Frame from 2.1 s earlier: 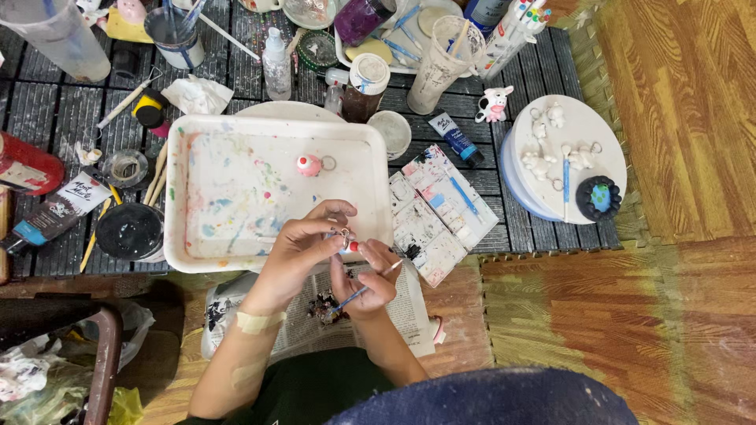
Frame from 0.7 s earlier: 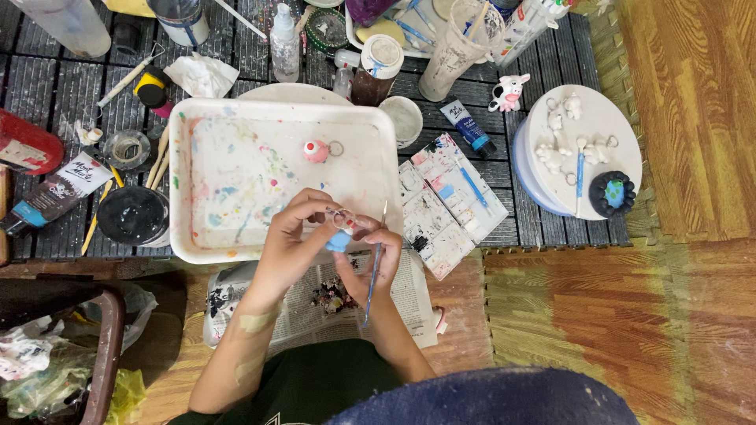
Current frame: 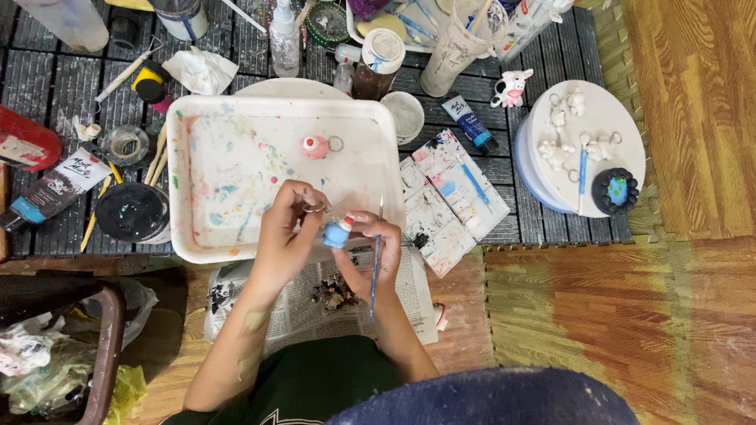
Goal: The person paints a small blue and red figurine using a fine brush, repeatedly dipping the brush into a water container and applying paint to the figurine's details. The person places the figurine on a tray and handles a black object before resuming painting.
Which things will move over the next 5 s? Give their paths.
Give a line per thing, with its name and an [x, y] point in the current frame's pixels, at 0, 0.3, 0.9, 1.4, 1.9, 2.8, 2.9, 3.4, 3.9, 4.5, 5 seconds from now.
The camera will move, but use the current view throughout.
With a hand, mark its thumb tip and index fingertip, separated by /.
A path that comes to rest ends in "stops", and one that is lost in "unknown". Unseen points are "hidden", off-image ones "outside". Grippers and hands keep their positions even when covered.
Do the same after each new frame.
small blue figurine keychain with red and white hat: [337, 233] [333, 234] [338, 229] [340, 227] [326, 219] [326, 221] [327, 223] stops
fine blue-handled paintbrush: [377, 260] [375, 260] [381, 258] [377, 261] [398, 277] [417, 251] [407, 257] [398, 269] stops
left hand: [317, 210]/[313, 202] [311, 217]/[304, 212] [330, 253]/[316, 215] [342, 240]/[323, 219] [331, 228]/[310, 211] [331, 230]/[311, 215] [332, 231]/[314, 217] [333, 234]/[318, 223] stops
right hand: [335, 247]/[367, 230] [332, 247]/[363, 229] [337, 247]/[368, 221] [333, 244]/[372, 223] [363, 242]/[402, 237] [391, 238]/[390, 230] [381, 245]/[385, 241] [366, 252]/[378, 248] stops

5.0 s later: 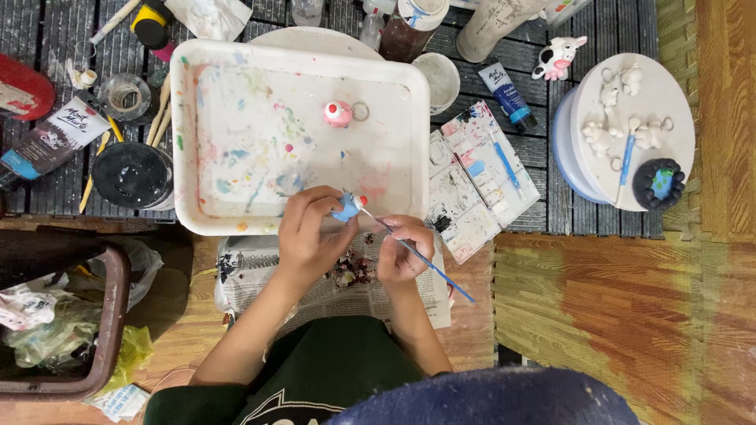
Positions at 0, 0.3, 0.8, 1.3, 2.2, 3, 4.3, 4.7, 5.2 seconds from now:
small blue figurine keychain with red and white hat: [348, 207] [348, 206] [350, 207] [349, 206] [326, 196] [322, 198] [348, 199] [341, 192] [332, 195]
fine blue-handled paintbrush: [417, 254] [415, 252] [415, 251] [416, 251] [430, 237] [430, 226] [555, 231] [472, 262] [411, 230]
left hand: [349, 214]/[337, 203] [349, 214]/[337, 205] [349, 216]/[338, 207] [347, 215]/[337, 205] [325, 209]/[319, 186] [325, 216]/[318, 185] [349, 216]/[347, 186] [341, 210]/[339, 179] [340, 209]/[323, 184]
right hand: [387, 234]/[399, 232] [388, 232]/[401, 229] [382, 228]/[395, 227] [382, 230]/[393, 228] [403, 222]/[413, 219] [406, 213]/[407, 217] [535, 219]/[541, 222] [442, 233]/[446, 237] [396, 223]/[394, 218]

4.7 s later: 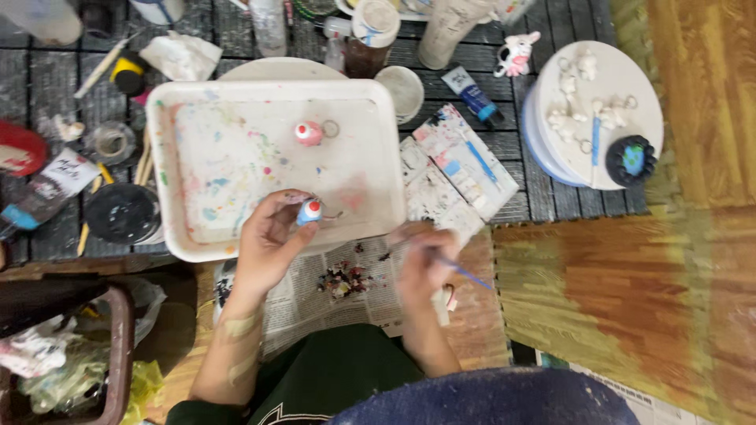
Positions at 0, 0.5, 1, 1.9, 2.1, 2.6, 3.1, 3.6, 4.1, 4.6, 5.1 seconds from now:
fine blue-handled paintbrush: [445, 260] [383, 238] stops
left hand: [313, 228]/[305, 199] [310, 228]/[290, 206] stops
right hand: [412, 237]/[417, 240] [367, 233]/[366, 228] [361, 229]/[357, 224] [361, 226]/[356, 223] [362, 224]/[358, 221] [363, 225]/[358, 222] [366, 220]/[358, 216] [361, 228]/[356, 224] stops

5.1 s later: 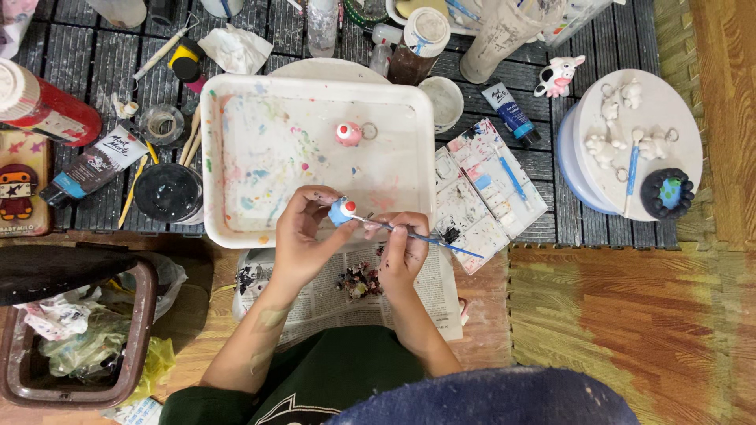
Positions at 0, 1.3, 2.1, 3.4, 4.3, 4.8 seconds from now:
fine blue-handled paintbrush: [417, 236] [416, 198] [419, 196] [416, 192] stops
left hand: [352, 223]/[333, 200] [333, 211]/[327, 178] [339, 219]/[329, 180] stops
right hand: [399, 227]/[394, 223] [394, 195]/[392, 200] [396, 191]/[390, 198] [392, 188]/[388, 195] stops

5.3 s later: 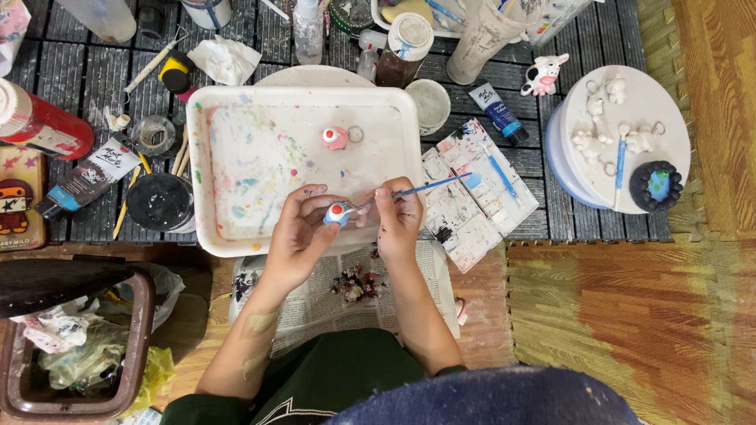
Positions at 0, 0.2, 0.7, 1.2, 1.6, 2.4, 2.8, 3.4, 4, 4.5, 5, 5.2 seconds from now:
small blue figurine keychain with red and white hat: [337, 214] [339, 214] [335, 215] [338, 214] [337, 215] [339, 215] [338, 216] [338, 216] [337, 216] [354, 210] [500, 225] [531, 245]
fine blue-handled paintbrush: [408, 192] [408, 192] [409, 194] [407, 193] [405, 194] [406, 193] [407, 194] [409, 193] [409, 194] [445, 206] [580, 289] [590, 321]
left hand: [335, 227]/[324, 188] [336, 226]/[326, 187] [334, 227]/[325, 187] [335, 228]/[326, 189] [335, 228]/[326, 188] [336, 228]/[325, 189] [337, 228]/[326, 190] [336, 229]/[326, 189] [335, 229]/[326, 190] [349, 221]/[343, 184] [491, 235]/[496, 200] [518, 247]/[530, 223]
right hand: [382, 189]/[380, 195] [382, 189]/[379, 195] [390, 187]/[384, 197] [383, 189]/[380, 199] [382, 190]/[379, 199] [383, 189]/[379, 198] [384, 189]/[381, 197] [387, 188]/[383, 197] [388, 190]/[383, 197] [432, 199]/[426, 202] [561, 261]/[563, 265] [579, 298]/[574, 298]

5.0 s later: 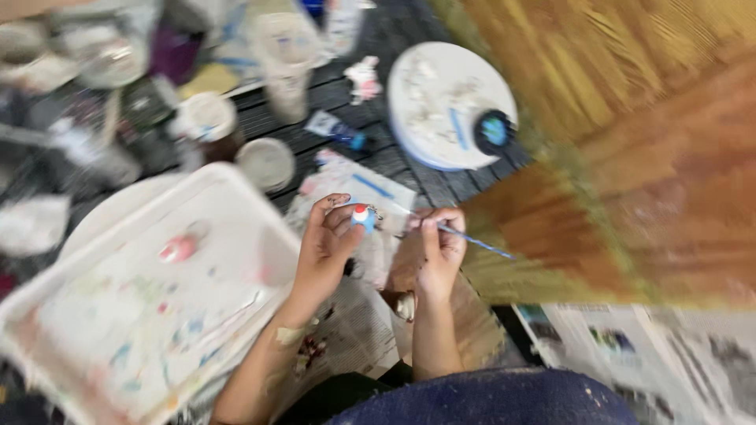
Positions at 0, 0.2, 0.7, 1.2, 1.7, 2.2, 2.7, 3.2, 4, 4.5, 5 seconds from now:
small blue figurine keychain with red and white hat: [363, 217] [401, 217] [418, 228] [408, 245] [413, 247] stops
fine blue-handled paintbrush: [454, 231] [476, 252] [491, 263] [483, 265] [484, 275] [495, 284] [494, 293] stops
left hand: [359, 230]/[347, 198] [391, 225]/[391, 198] [409, 232]/[413, 208] [398, 241]/[403, 219] [400, 240]/[407, 239] [405, 253]/[413, 237] [409, 248]/[415, 237] [409, 249]/[412, 242] [408, 250]/[412, 237] [410, 252]/[410, 241] [411, 255]/[409, 244]
right hand: [428, 218]/[432, 220] [459, 239]/[456, 240] [470, 247]/[469, 249] [446, 251]/[456, 248] [453, 258]/[458, 253] [457, 262]/[462, 261] [451, 263]/[457, 262] [448, 264]/[454, 261] [445, 257]/[450, 255] stops

